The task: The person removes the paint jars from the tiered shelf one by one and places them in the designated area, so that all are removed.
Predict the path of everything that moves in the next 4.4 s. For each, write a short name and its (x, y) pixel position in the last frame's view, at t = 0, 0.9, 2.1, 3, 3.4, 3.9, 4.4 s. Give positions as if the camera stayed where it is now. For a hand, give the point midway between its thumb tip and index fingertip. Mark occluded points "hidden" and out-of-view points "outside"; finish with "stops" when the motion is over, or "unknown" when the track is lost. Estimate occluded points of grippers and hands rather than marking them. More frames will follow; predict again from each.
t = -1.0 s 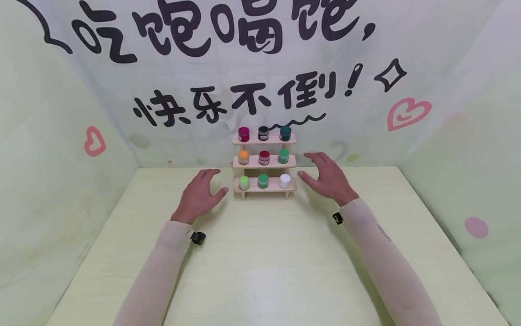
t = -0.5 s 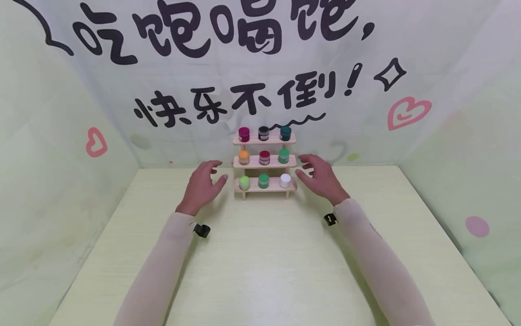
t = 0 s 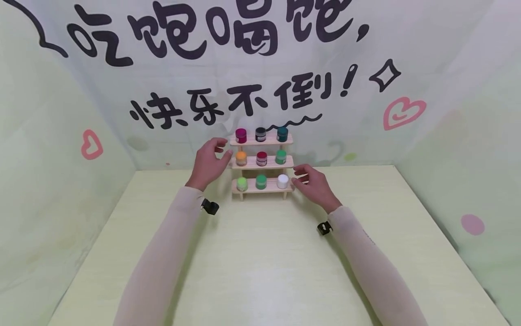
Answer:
magenta paint jar: (241, 136) (241, 135) (225, 145) (215, 180) (218, 191) (218, 195) (217, 186)
left hand: (229, 146) (241, 132) (225, 143) (216, 180) (219, 191) (219, 195) (217, 186)
right hand: (294, 175) (288, 184) stops

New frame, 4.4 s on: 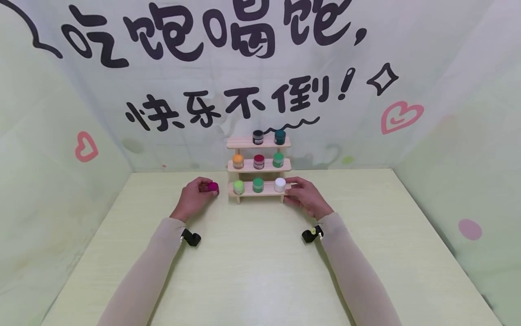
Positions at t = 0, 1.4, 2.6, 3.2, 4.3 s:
magenta paint jar: (213, 188) (201, 176) hidden (202, 176) (202, 176)
left hand: (214, 189) (199, 174) (224, 138) (252, 131) (250, 138)

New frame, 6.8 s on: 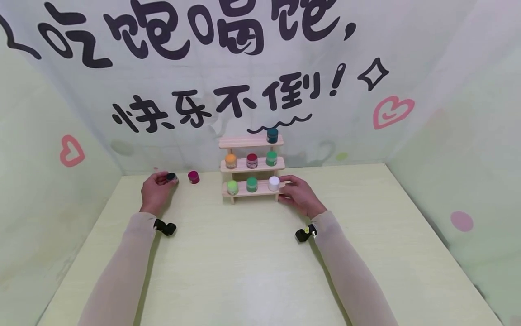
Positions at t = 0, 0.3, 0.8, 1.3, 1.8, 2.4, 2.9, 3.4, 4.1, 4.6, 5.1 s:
left hand: (170, 177) (173, 178) (173, 177) (168, 171) (181, 158) (200, 145) (221, 138) (242, 133) (269, 132) (276, 130) (273, 131)

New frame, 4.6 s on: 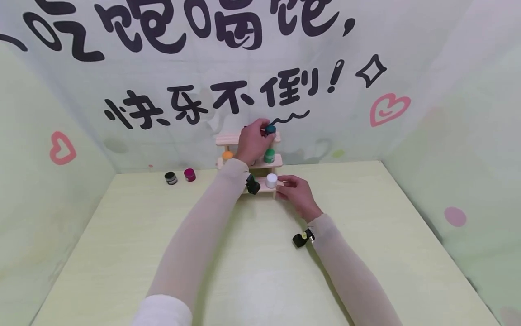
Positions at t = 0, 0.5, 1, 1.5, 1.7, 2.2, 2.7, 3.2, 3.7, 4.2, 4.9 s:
dark teal paint jar: (270, 131) (267, 131) (261, 138) (245, 145) (236, 150) (215, 162) (185, 172) (164, 179) (153, 178) stops
left hand: (274, 127) (271, 128) (264, 134) (247, 142) (238, 147) (215, 159) (186, 170) (164, 175) (151, 174) (149, 176) (146, 175)

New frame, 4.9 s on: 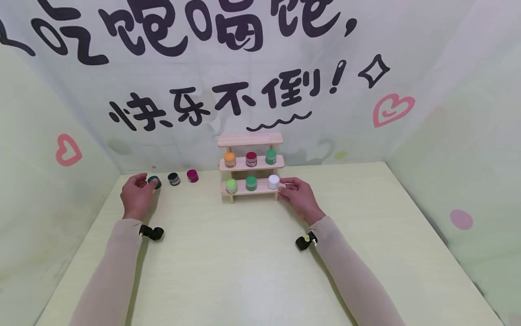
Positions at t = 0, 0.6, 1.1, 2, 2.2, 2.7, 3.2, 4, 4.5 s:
orange paint jar: (230, 159) (230, 159) (230, 159) (230, 159) (230, 159) (229, 159) (230, 159) (218, 164) (204, 170)
left hand: (149, 176) (154, 170) (177, 163) (219, 160) (224, 159) (230, 158) (231, 157) (218, 162) (206, 168)

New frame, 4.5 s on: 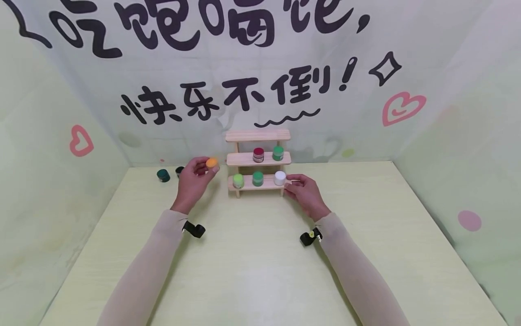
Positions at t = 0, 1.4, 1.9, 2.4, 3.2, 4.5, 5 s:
orange paint jar: (212, 165) (195, 182) stops
left hand: (214, 163) (195, 182) (195, 183) (194, 182) (199, 166) (248, 153) (259, 153)

